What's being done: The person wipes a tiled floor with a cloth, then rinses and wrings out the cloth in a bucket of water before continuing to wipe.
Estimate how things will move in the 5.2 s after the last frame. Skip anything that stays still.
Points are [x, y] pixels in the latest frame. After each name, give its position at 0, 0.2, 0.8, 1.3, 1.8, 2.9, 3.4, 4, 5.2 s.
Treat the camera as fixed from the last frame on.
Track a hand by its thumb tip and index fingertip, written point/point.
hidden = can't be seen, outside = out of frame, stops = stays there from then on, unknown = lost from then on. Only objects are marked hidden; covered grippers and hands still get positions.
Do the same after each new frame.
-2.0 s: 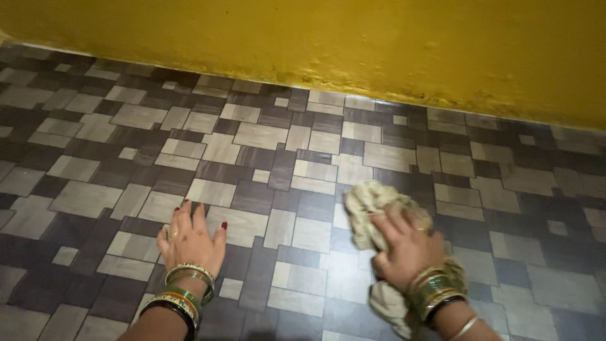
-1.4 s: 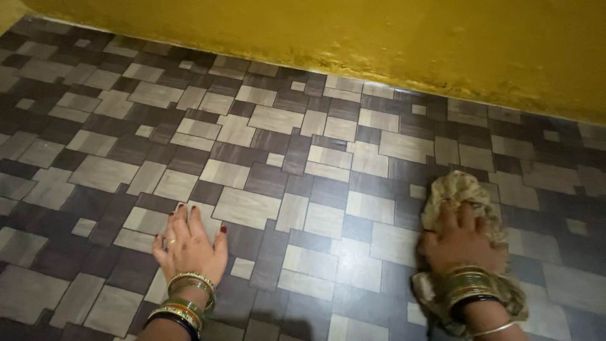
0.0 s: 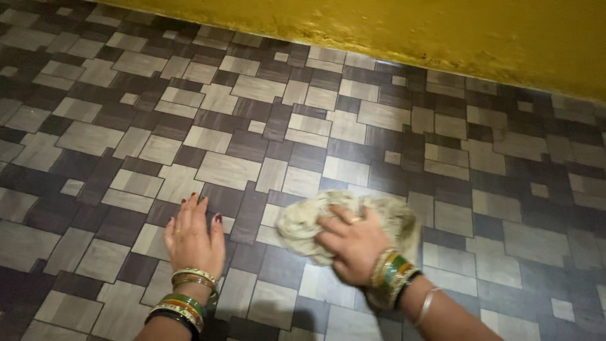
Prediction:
beige cleaning cloth: [352, 230] [404, 228] [448, 236] [316, 226] [366, 224] [470, 169] [466, 218] [429, 231] [449, 223]
left hand: [214, 220]/[203, 199] [221, 225]/[203, 203] [224, 224]/[197, 205] [226, 225]/[200, 205] [228, 223]/[204, 202] [227, 226]/[203, 207] [224, 224]/[200, 203] [224, 223]/[198, 203] [319, 333]/[239, 273]
right hand: [337, 256]/[318, 238] [385, 246]/[374, 220] [420, 227]/[437, 207] [327, 209]/[331, 191] [399, 193]/[398, 172] [445, 168]/[460, 136] [430, 223]/[456, 194] [393, 242]/[411, 207] [410, 235]/[430, 202]

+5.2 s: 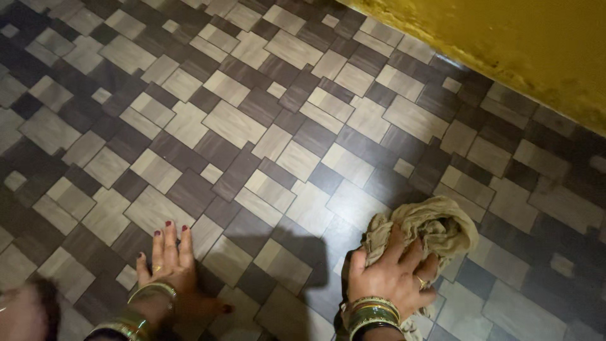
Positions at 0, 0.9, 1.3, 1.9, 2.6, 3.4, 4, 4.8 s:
beige cleaning cloth: [409, 258] [411, 219] [418, 204] [305, 228] [380, 264] [270, 262] [257, 254] [212, 230]
left hand: [230, 309]/[181, 226] [230, 272]/[185, 204] [225, 245]/[188, 195] [219, 234]/[185, 192] [215, 226]/[184, 186] [211, 220]/[182, 186] [210, 204]/[185, 172] [204, 226]/[199, 187]
right hand: [364, 254]/[400, 228] [362, 220]/[400, 193] [368, 208]/[401, 178] [256, 245]/[285, 204] [341, 285]/[366, 246] [217, 283]/[246, 229] [327, 277]/[355, 253] [336, 276]/[364, 251]

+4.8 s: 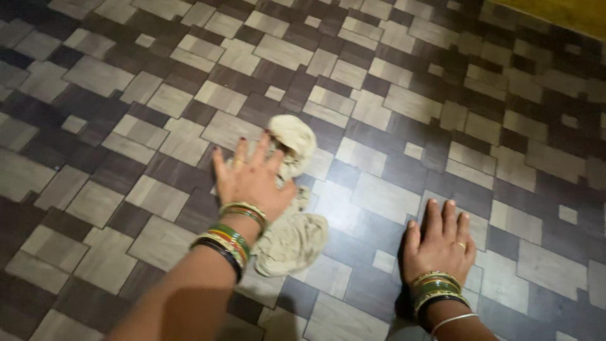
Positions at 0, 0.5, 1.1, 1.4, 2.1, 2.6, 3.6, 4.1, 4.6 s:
beige cleaning cloth: [282, 197] [169, 221] [340, 252] [343, 268] [164, 241] [109, 181] [244, 147] [125, 154] [53, 198]
left hand: [290, 186]/[277, 152] [173, 209]/[153, 175] [372, 279]/[367, 217] [348, 318]/[368, 261] [176, 267]/[174, 209] [141, 187]/[115, 145] [266, 145]/[261, 113] [143, 147]/[119, 124] [73, 202]/[39, 181]
right hand: [413, 224]/[435, 200] [411, 220]/[432, 198] [408, 221]/[429, 196] [404, 224]/[423, 195] [407, 220]/[427, 198] [406, 220]/[427, 198] [403, 218]/[422, 195] [407, 220]/[427, 197] [404, 215]/[424, 194]

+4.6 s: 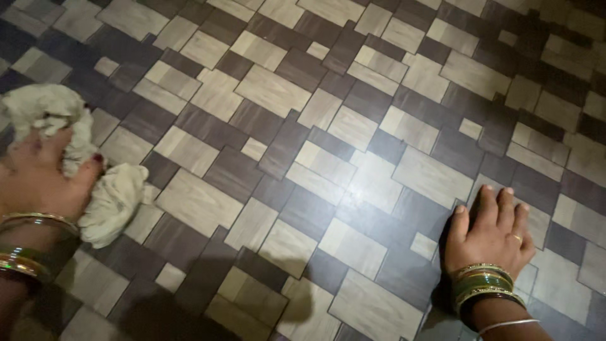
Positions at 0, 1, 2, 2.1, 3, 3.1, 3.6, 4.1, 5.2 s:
beige cleaning cloth: [76, 163] [254, 266] [402, 247] [431, 246] outside outside [462, 315] [451, 249] outside
left hand: [95, 169]/[60, 144] [285, 278]/[272, 218] [317, 273]/[298, 201] [327, 298]/[306, 206] outside/[346, 202] outside/[346, 202] outside/[350, 199] outside/[342, 202] [342, 332]/[342, 196]
right hand: [460, 211]/[487, 187] [478, 211]/[506, 187] [381, 303]/[392, 240] [409, 297]/[421, 239] [567, 317]/outside [550, 329]/[601, 303] outside/[428, 308] [416, 294]/[420, 230] outside

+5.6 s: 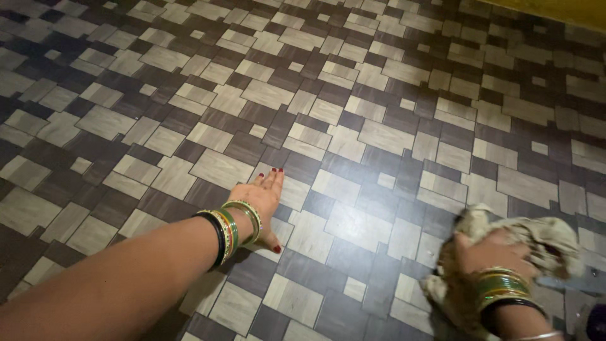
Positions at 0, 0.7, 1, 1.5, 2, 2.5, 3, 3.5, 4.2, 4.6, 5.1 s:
beige cleaning cloth: [492, 265] [331, 236] [343, 248] [466, 241] [469, 203] [438, 198] [373, 256] [454, 310] hidden outside outside
left hand: [276, 253]/[277, 168] [266, 252]/[279, 171] [265, 250]/[280, 171] [289, 254]/[273, 172] [288, 260]/[275, 179] [287, 265]/[277, 181] [297, 267]/[284, 181] [356, 288]/[348, 249] outside/[591, 245] outside outside
right hand: [460, 233]/[510, 231] [299, 259]/[318, 212] [333, 284]/[327, 237] [440, 254]/[459, 222] [442, 204]/[467, 180] [412, 205]/[428, 171] [359, 272]/[351, 240] [446, 287]/[438, 248] unknown

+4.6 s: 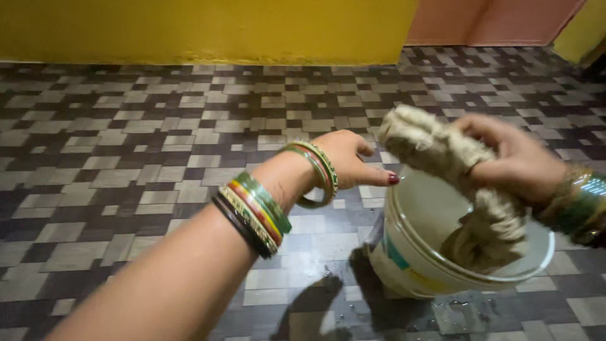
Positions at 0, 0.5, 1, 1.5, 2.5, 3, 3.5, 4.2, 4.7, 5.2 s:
beige cleaning cloth: [469, 185] [431, 214] [434, 202] [438, 230] [415, 210] [416, 214] [486, 176] [447, 203] [442, 225] [440, 199]
left hand: [390, 190]/[364, 156] [435, 219]/[424, 191] [425, 236]/[419, 222] [418, 249]/[412, 201] [411, 231]/[408, 218] [409, 247]/[405, 220] [451, 239]/[435, 154] [417, 174]/[417, 165] [445, 227]/[437, 207] [438, 225]/[422, 188]
right hand: [468, 179]/[445, 148] [437, 248]/[406, 198] [454, 257]/[446, 244] [439, 256]/[418, 233] [433, 245]/[409, 204] [428, 243]/[415, 228] [491, 162]/[479, 134] [489, 190]/[492, 184] [454, 253]/[420, 197] [439, 210]/[427, 188]

